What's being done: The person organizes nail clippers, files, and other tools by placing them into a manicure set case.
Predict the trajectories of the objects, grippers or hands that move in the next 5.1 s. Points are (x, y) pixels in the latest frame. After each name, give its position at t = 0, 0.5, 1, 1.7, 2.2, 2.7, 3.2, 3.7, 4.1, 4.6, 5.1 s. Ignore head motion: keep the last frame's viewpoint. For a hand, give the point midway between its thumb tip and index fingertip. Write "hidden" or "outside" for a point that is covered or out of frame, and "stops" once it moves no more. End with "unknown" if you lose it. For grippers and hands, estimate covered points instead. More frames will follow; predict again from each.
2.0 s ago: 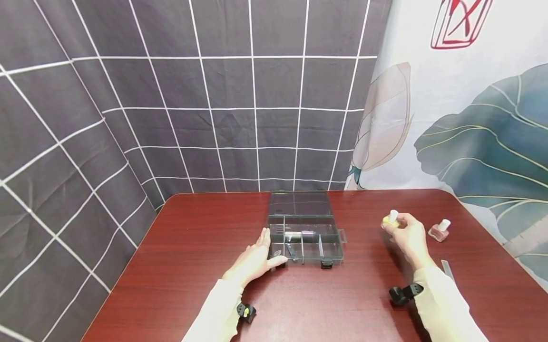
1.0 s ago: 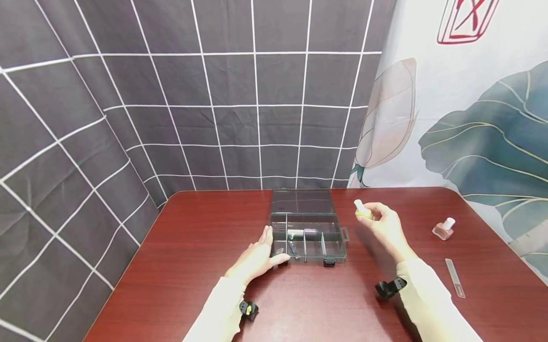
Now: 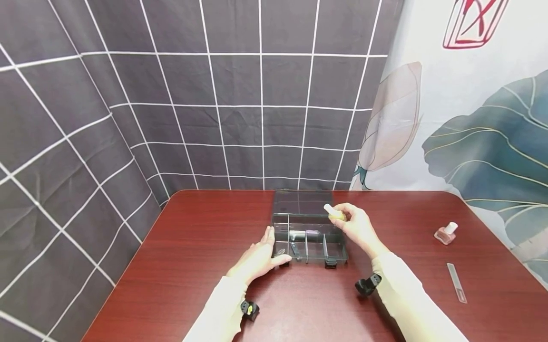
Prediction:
yellow nail polish bottle with white cap: (335, 214) (322, 218) (314, 221) (306, 227) stops
right hand: (337, 217) (323, 221) (317, 224) (317, 222) (340, 216) (363, 216) (389, 219) (420, 224) (448, 229) (464, 233) (462, 239)

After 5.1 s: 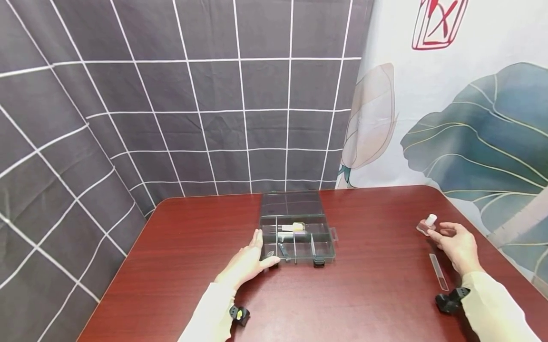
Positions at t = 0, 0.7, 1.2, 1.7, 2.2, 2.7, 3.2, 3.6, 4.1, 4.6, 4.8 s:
pink nail polish bottle with white cap: (426, 225) (427, 225) (426, 225) (412, 214) (389, 209) (362, 207) (337, 210) (323, 214) (316, 220) (312, 223) (310, 224)
right hand: (442, 230) (436, 229) (434, 229) (419, 217) (395, 211) (367, 209) (341, 213) (328, 217) (321, 222) (318, 226) (317, 227)

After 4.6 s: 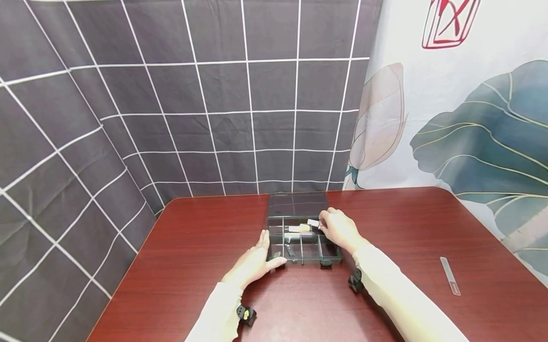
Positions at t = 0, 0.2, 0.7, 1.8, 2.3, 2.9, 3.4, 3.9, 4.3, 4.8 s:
translucent nail file: (450, 276) (450, 276) (450, 276) (450, 276) (450, 276) (450, 276) (444, 272) (435, 265) (424, 256) (402, 245)
right hand: (326, 227) (324, 228) (330, 222) (382, 226) (424, 237) (452, 260) (451, 282) (448, 273) (438, 265) (413, 252)

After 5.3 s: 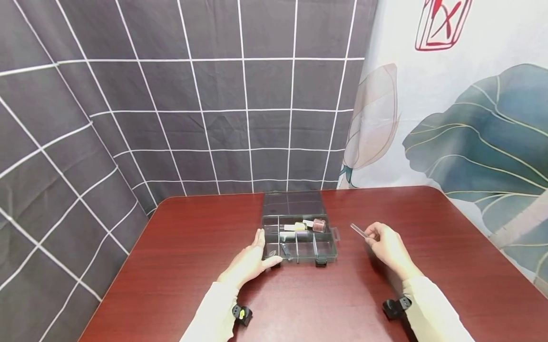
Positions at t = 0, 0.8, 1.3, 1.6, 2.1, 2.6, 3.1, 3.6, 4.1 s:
translucent nail file: (362, 234) (321, 223) (301, 227) (300, 228) (303, 229) (311, 228) stops
right hand: (372, 238) (330, 226) (314, 228) (313, 229) (314, 228) (324, 221) (335, 213) (331, 208) (330, 199)

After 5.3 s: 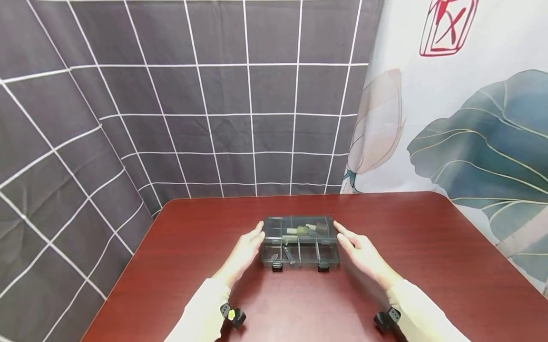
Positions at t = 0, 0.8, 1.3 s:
left hand: (268, 230) (279, 253) (278, 255)
right hand: (339, 231) (333, 256) (330, 254)

